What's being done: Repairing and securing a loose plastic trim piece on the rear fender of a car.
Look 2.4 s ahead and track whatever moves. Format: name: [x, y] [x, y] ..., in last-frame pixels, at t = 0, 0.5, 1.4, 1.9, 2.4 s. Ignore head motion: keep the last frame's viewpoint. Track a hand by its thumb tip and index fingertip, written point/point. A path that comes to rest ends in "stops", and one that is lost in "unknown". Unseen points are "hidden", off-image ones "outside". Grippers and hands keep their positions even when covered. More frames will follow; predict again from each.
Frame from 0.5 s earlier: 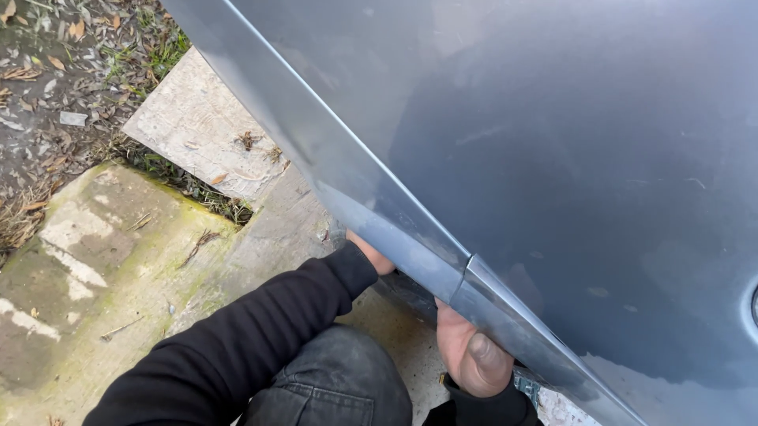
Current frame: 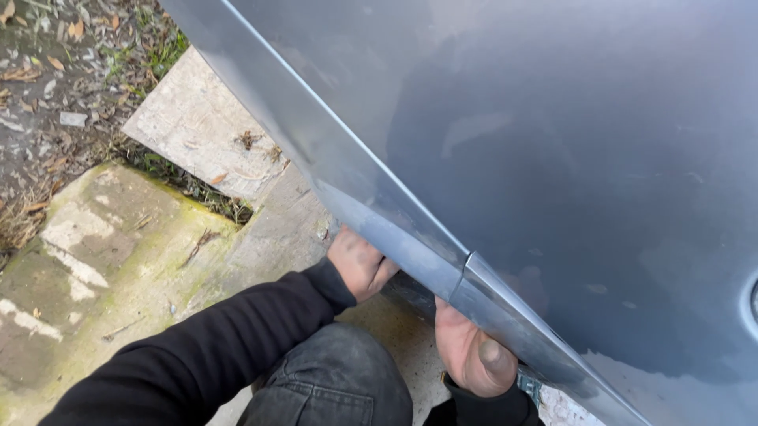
left hand: [398, 256]/[400, 242] [407, 241]/[415, 233] [406, 254]/[412, 243] [418, 238]/[424, 230] [404, 240]/[411, 228]
right hand: [489, 347]/[481, 292] [497, 360]/[484, 287] [501, 360]/[486, 284] [503, 358]/[489, 279] [482, 356]/[481, 277]

